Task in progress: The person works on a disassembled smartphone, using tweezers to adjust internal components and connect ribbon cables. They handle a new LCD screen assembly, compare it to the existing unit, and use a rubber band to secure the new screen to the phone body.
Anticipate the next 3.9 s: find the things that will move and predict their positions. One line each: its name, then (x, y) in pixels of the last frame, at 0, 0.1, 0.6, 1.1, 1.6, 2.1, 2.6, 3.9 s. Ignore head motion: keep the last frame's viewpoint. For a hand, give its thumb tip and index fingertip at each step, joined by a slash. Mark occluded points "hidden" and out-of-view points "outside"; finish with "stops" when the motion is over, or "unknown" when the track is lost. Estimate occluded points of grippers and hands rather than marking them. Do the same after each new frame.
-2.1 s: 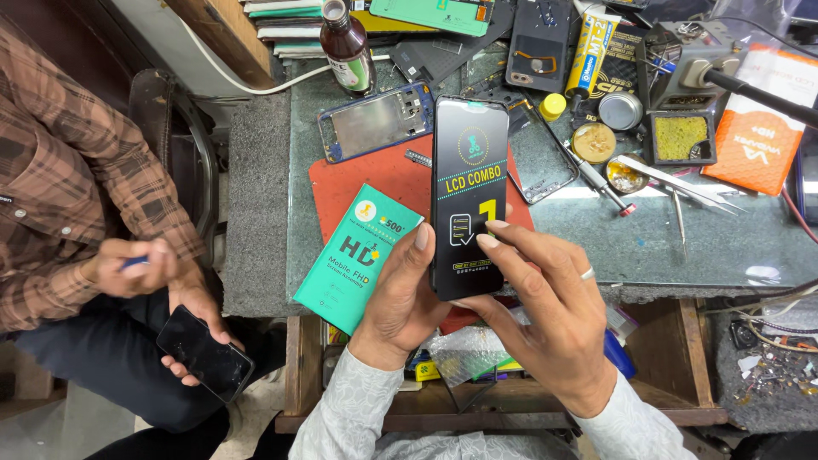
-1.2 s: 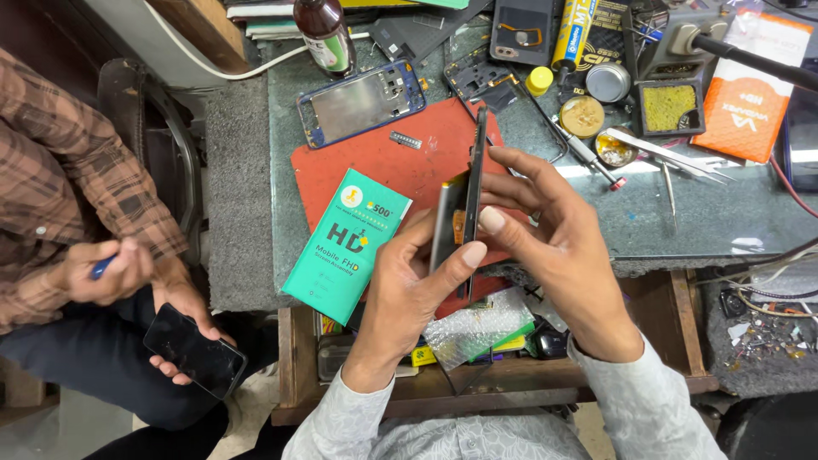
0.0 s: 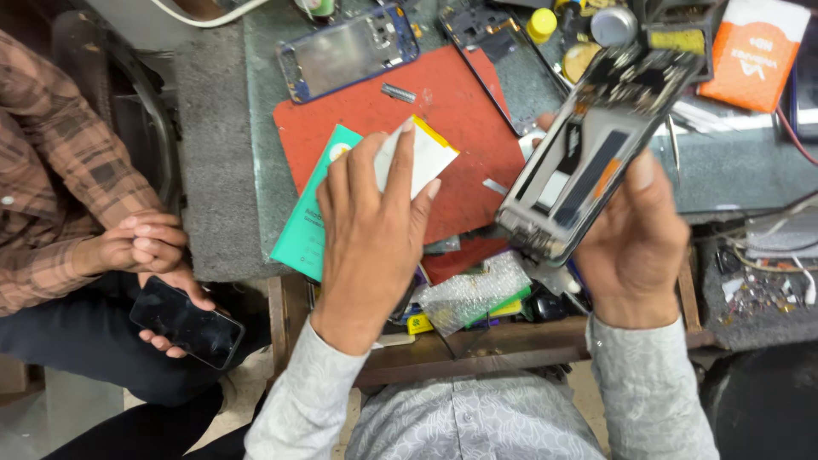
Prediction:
new LCD screen with printed film: hidden hidden (502, 262) (480, 285) (489, 260) (501, 246) (545, 235) (602, 330)
opened phone body with circuit board: (594, 156) (630, 152) (494, 261) (459, 284) (467, 256) (484, 242) (475, 215) (573, 151)
white phone battery with yellow edges: (412, 160) (412, 167) (419, 180) stops
left hand: (435, 191)/(407, 130) (433, 201)/(411, 141) (490, 347)/(452, 205) (468, 348)/(439, 215) (462, 309)/(412, 197) (473, 295)/(413, 190) (471, 271)/(398, 173) (491, 193)/(535, 161)
right hand: (642, 162)/(587, 119) (674, 167)/(620, 119) (514, 292)/(522, 205) (489, 309)/(489, 224) (498, 278)/(512, 199) (502, 265)/(544, 183) (539, 263)/(604, 176) (528, 292)/(540, 266)

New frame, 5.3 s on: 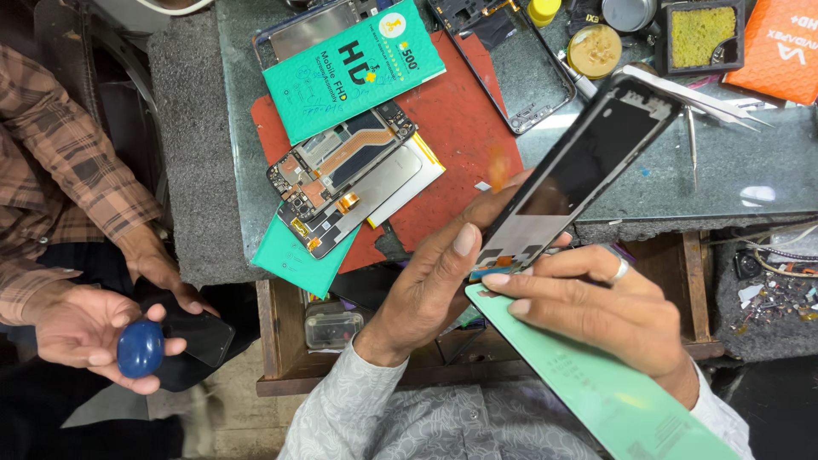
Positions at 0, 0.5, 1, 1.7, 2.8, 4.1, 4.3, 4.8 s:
new LCD screen with printed film: (594, 383) (598, 221) (549, 255) (489, 280) (446, 338) hidden hidden hidden
opened phone body with circuit board: (575, 176) (546, 177) (512, 209) hidden (442, 352) (425, 333) (449, 332) (462, 328)
left hand: (469, 230)/(529, 189) (456, 235)/(519, 202) (433, 265)/(495, 232) (394, 301)/(466, 261) (414, 358)/(407, 329) (389, 355)/(451, 301) (418, 344)/(453, 288) (428, 338)/(442, 236)
right hand: (517, 333)/(525, 300) (539, 278)/(682, 198) (507, 305)/(686, 217) (448, 328)/(589, 224) (483, 346)/(483, 319) (524, 331)/(543, 282) (482, 316)/(498, 253) (471, 294)/(461, 256)

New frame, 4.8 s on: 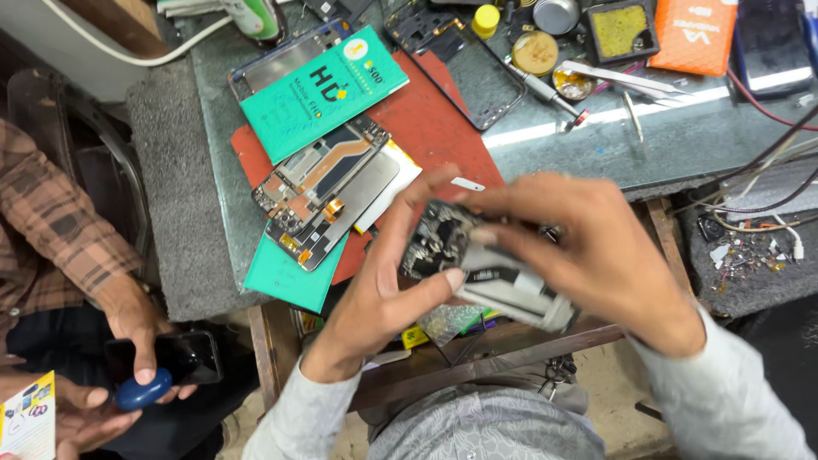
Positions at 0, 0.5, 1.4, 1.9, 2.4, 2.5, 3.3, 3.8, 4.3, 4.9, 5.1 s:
opened phone body with circuit board: (486, 266) (468, 130) (468, 149) (465, 143) (457, 141) (455, 142) (461, 150) (469, 149) (478, 155) (483, 161) (476, 155)
left hand: (454, 279)/(451, 179) (437, 174)/(402, 59) (447, 181)/(408, 85) (431, 189)/(401, 79) (429, 181)/(398, 76) (429, 180)/(399, 78) (429, 186)/(407, 90) (458, 197)/(417, 83) (466, 208)/(427, 101) (468, 201)/(434, 106) (466, 196)/(427, 98)
right hand: (488, 232)/(472, 195) (486, 157)/(473, 114) (492, 171)/(469, 150) (496, 167)/(468, 151) (481, 153)/(465, 147) (481, 154)/(465, 148) (472, 183)/(451, 167) (485, 184)/(459, 162) (489, 190)/(466, 165) (464, 199)/(463, 174) (463, 198)/(462, 167)

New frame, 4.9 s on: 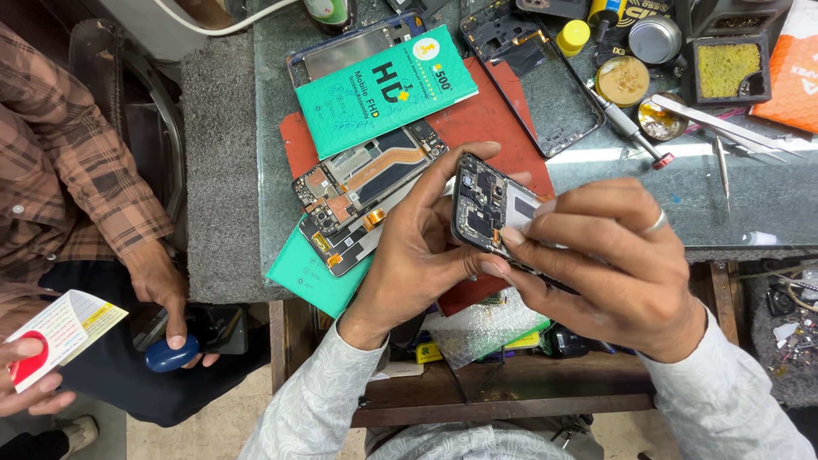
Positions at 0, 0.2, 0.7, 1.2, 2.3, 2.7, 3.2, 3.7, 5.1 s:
opened phone body with circuit board: (534, 224) (528, 216) (522, 193) (526, 175) (458, 240) (452, 252) (452, 253) (456, 254) (477, 271)
left hand: (509, 268)/(488, 147) (509, 265)/(481, 138) (507, 245)/(474, 116) (508, 227)/(480, 104) (365, 178)/(493, 177) (365, 196)/(416, 115) (375, 201)/(421, 121) (381, 207)/(418, 134) (428, 207)/(520, 216)
right hand: (504, 259)/(509, 236) (503, 258)/(510, 229) (500, 237)/(502, 200) (515, 217)/(506, 187) (520, 352)/(538, 300) (523, 339)/(535, 312) (525, 334)/(535, 316) (538, 327)/(543, 313) (492, 251)/(545, 182)

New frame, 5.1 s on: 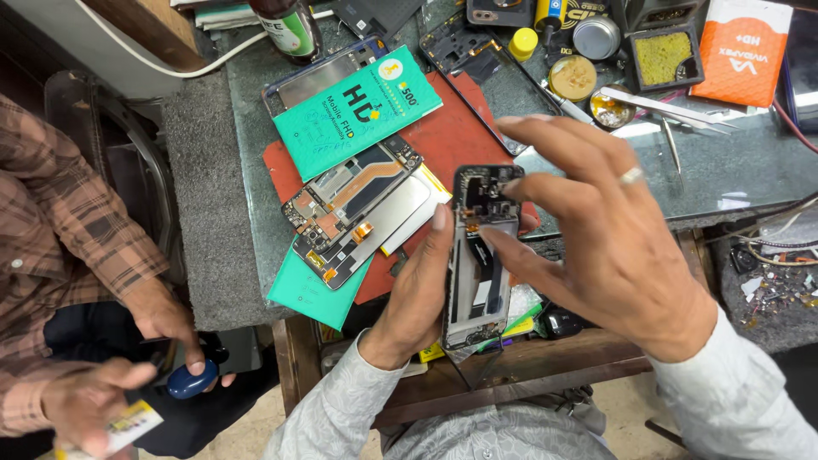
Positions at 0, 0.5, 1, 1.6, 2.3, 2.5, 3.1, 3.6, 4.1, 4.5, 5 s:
opened phone body with circuit board: (483, 256) (482, 255) (496, 271) (286, 302) (310, 270) (310, 264) (352, 264) (427, 263) (423, 273) (429, 275) (455, 284)
white phone battery with yellow edges: (419, 215) (419, 215) (419, 215) (419, 207) (441, 194) (445, 194) (609, 194) (445, 281) (441, 291) (446, 294) (467, 304)
left hand: (435, 208)/(511, 206) (456, 229)/(504, 241) (481, 255)/(487, 233) (242, 298)/(250, 259) (264, 260)/(273, 210) (263, 256)/(270, 207) (312, 247)/(325, 216) (343, 262)/(411, 208) (419, 273)/(399, 211) (432, 280)/(414, 221) (473, 283)/(445, 239)
right hand: (494, 237)/(530, 177) (479, 228)/(523, 210) (515, 214)/(541, 165) (397, 256)/(442, 162) (451, 246)/(464, 137) (474, 240)/(452, 173) (608, 217)/(637, 149) (472, 283)/(465, 246) (486, 282)/(473, 251) (489, 289)/(486, 232) (505, 261)/(498, 213)

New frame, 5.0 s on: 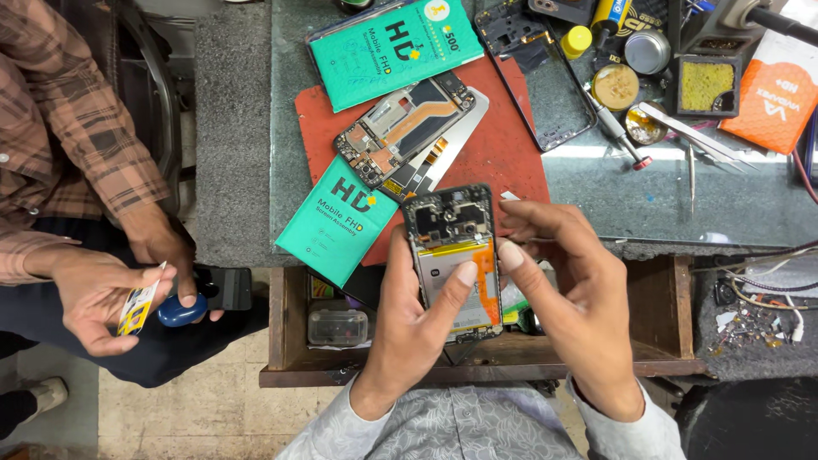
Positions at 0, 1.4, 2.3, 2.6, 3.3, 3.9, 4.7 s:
opened phone body with circuit board: (454, 266) (439, 221) (494, 276) (483, 226) (554, 211) (564, 193) (549, 196)
white phone battery with yellow edges: (459, 286) (432, 239) (500, 300) (497, 245) (572, 213) (584, 193) (565, 194)
left hand: (471, 268)/(452, 224) (453, 237)/(427, 201) (511, 275)/(490, 227) (495, 253)/(463, 163) (490, 232)/(498, 218) (519, 212)/(517, 196) (478, 223)/(500, 203)
right hand: (503, 254)/(506, 209) (471, 199)/(465, 191) (544, 263)/(545, 220) (534, 258)/(529, 211) (601, 193)/(566, 191) (634, 225)/(631, 198) (547, 231)/(547, 215)

